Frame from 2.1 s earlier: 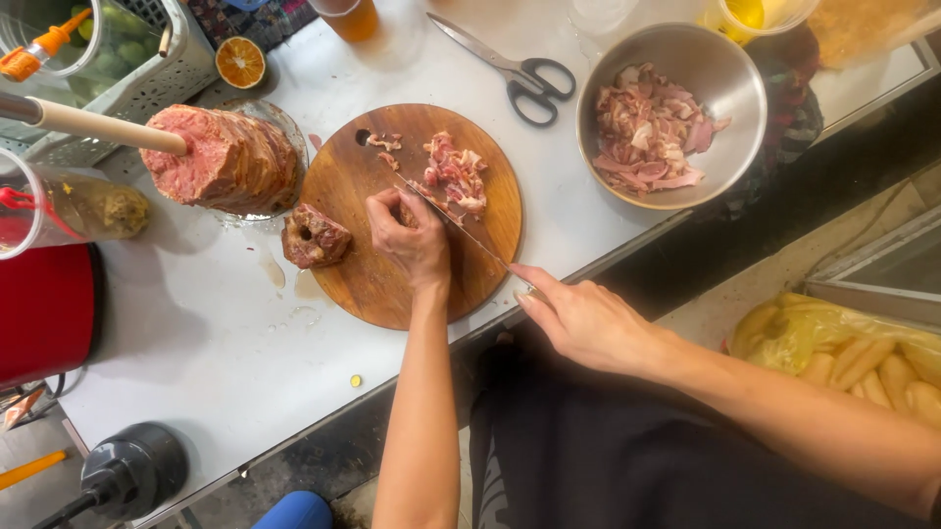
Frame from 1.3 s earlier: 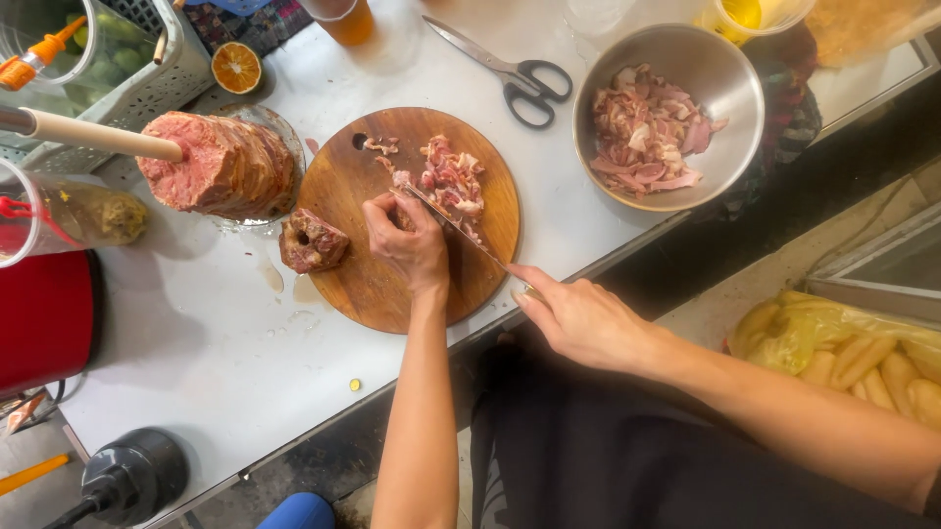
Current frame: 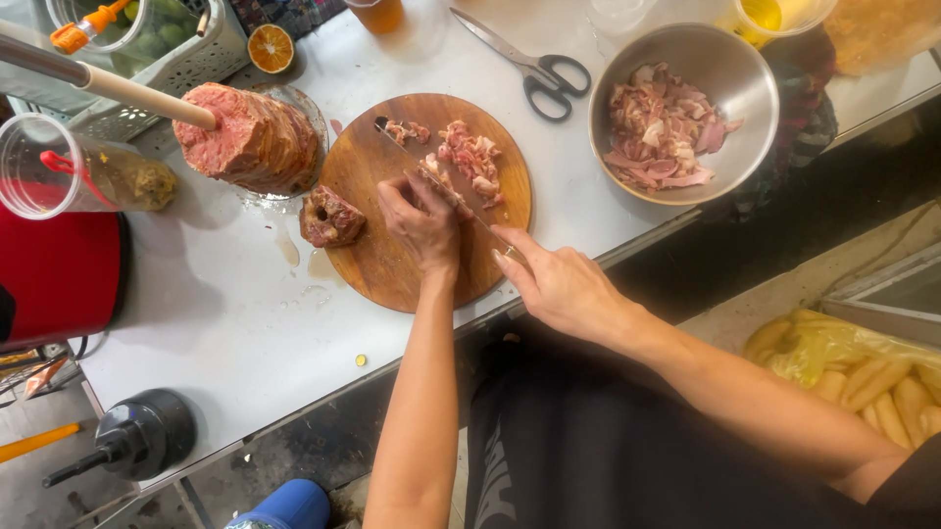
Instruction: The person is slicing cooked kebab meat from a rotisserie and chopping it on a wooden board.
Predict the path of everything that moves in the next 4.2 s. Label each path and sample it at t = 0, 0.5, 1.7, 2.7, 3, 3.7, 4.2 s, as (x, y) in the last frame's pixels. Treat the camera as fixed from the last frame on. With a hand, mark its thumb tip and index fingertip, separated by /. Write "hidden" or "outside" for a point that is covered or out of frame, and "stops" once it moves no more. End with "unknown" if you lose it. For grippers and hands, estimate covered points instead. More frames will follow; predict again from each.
kitchen knife: (445, 191) (445, 197) (459, 200) (454, 201) (468, 172) (465, 206) (472, 174)
slab of cooked kebab meat: (428, 190) (427, 192) (425, 191) (423, 194) (455, 214) (446, 239) (380, 227)
pile of chopped kebab meat: (470, 159) (470, 159) (470, 159) (470, 159) (480, 163) (474, 165) (494, 147)
left hand: (416, 175)/(417, 187) (417, 175)/(419, 185) (416, 177)/(419, 185) (417, 178)/(419, 186) (429, 186)/(423, 199) (470, 242)/(431, 225) (371, 216)/(342, 208)
right hand: (507, 260)/(493, 236) (509, 267)/(494, 242) (517, 268)/(505, 248) (514, 259)/(505, 242) (522, 246)/(512, 226) (528, 271)/(520, 247) (491, 251)/(495, 242)

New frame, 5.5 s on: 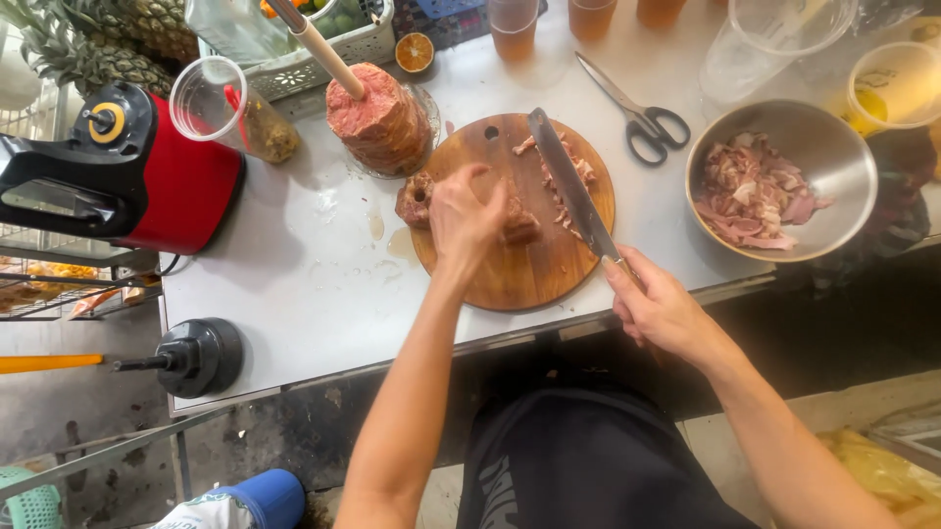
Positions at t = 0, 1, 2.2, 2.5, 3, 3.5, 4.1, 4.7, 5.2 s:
kitchen knife: (573, 188) (601, 166) (538, 199) (516, 177) (527, 213) (527, 194) (526, 194) (529, 204) (552, 199)
left hand: (500, 180)/(488, 170) (497, 149)/(496, 148) (508, 185)/(511, 194) (512, 185)/(511, 196) (515, 185)/(512, 194) (516, 189)/(512, 199) (510, 193)/(510, 202) stops
right hand: (610, 267)/(598, 256) (622, 255)/(618, 228) (578, 267)/(570, 253) (553, 252)/(548, 241) (555, 287)/(550, 268) (559, 266)/(551, 252) (562, 267)/(553, 256) (562, 273)/(554, 263) (576, 270)/(569, 260)

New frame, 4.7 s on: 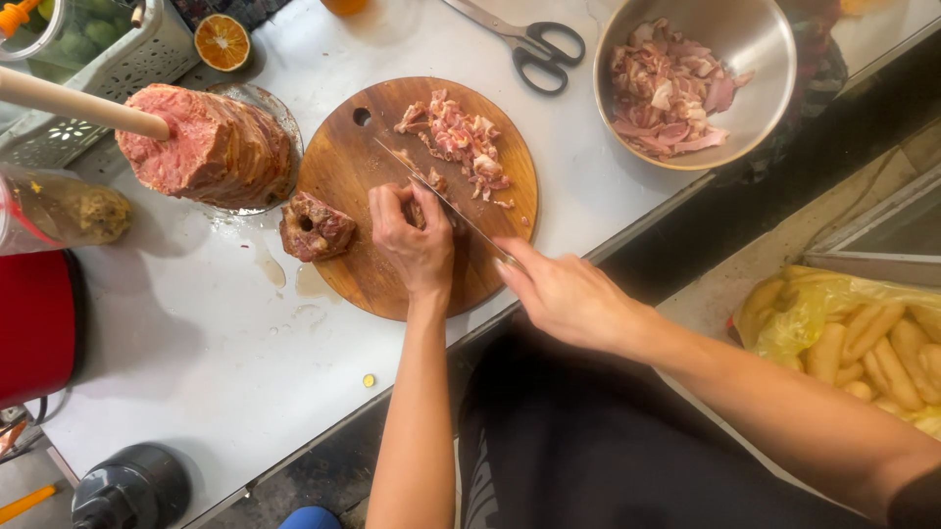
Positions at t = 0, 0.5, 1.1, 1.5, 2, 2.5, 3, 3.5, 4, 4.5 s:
kitchen knife: (441, 198) (465, 184) (418, 185) (411, 182) (424, 193) (460, 224) (435, 201) (431, 200) (415, 189) (448, 221)
right hand: (508, 268)/(495, 253) (523, 260)/(510, 245) (491, 263)/(473, 239) (484, 258)/(471, 243) (499, 271)/(485, 254) (529, 297)/(513, 278) (508, 276)/(496, 260) (507, 279)/(492, 257) (495, 274)/(479, 254) (519, 297)/(502, 278)

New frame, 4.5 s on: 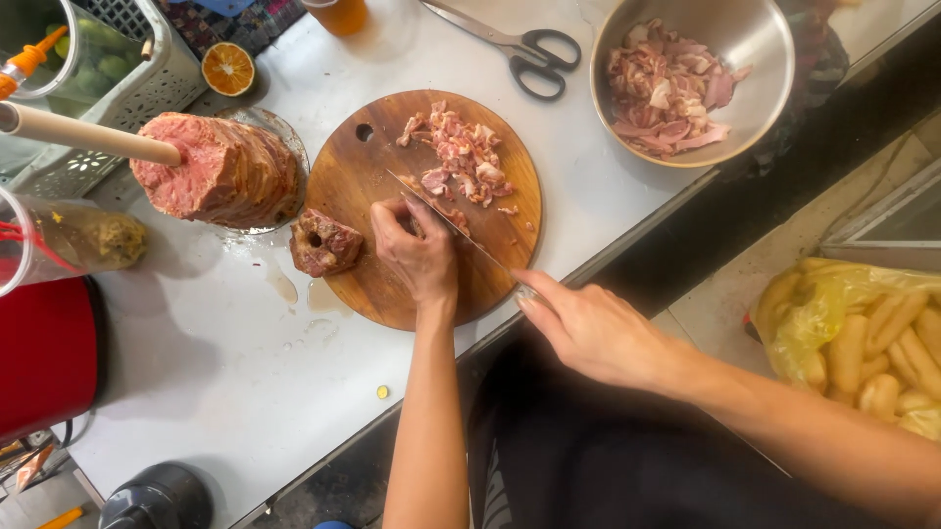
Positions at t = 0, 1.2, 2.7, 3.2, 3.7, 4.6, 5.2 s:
kitchen knife: (454, 229) (456, 230) (448, 239) (466, 244) (439, 220) (440, 216) (456, 216)
right hand: (527, 301)/(510, 282) (528, 301)/(516, 283) (529, 321)/(513, 294) (539, 325)/(521, 300) (510, 294)/(495, 274) (507, 295)/(493, 275) (532, 279)/(520, 263)

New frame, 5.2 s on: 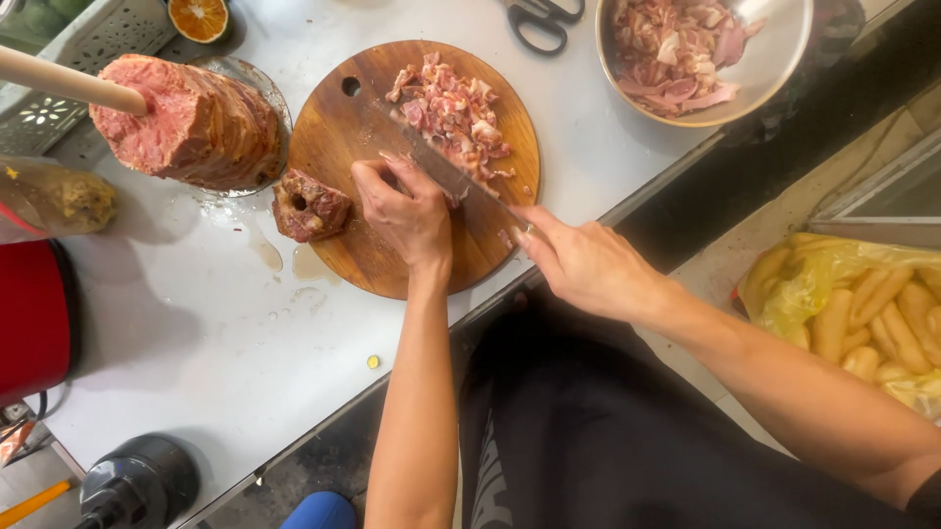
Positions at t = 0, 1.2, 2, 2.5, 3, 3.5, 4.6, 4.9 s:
kitchen knife: (445, 166) (453, 198) (455, 198) (427, 175) (419, 165) (442, 173) (439, 183) (447, 165)
right hand: (525, 234)/(513, 219) (525, 280)/(506, 252) (522, 279)/(505, 253) (501, 253)/(487, 231) (493, 240)/(480, 221) (515, 239)/(505, 222) (510, 253)/(498, 234) (518, 245)/(507, 224)

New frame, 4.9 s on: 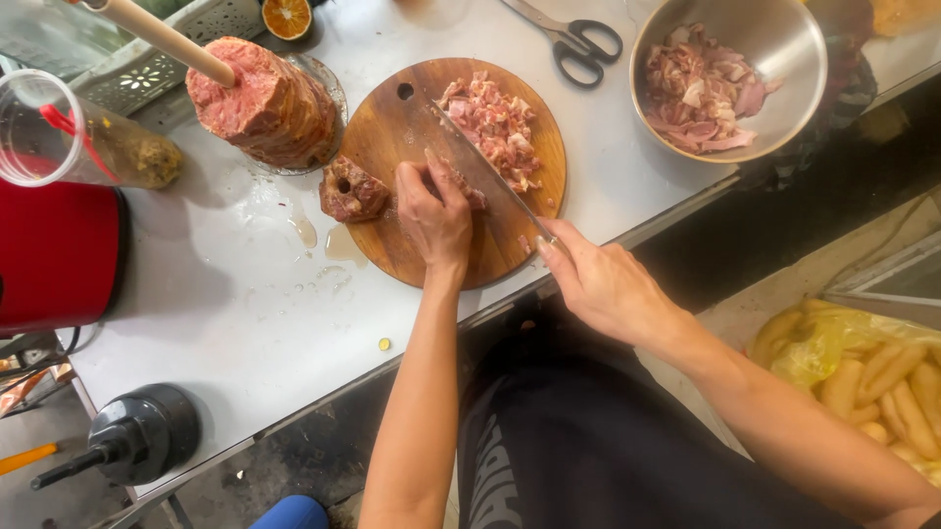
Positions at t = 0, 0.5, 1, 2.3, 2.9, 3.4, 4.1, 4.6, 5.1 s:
kitchen knife: (487, 168) (483, 199) (464, 176) (457, 170) (498, 164) (463, 181) (486, 204) (464, 174) (453, 161)
right hand: (542, 246)/(533, 230) (536, 277)/(523, 253) (522, 251)/(508, 233) (516, 249)/(504, 230) (547, 242)/(535, 227) (519, 266)/(509, 244) (545, 282)/(530, 262) (526, 252)/(512, 235) (514, 245)/(502, 225)

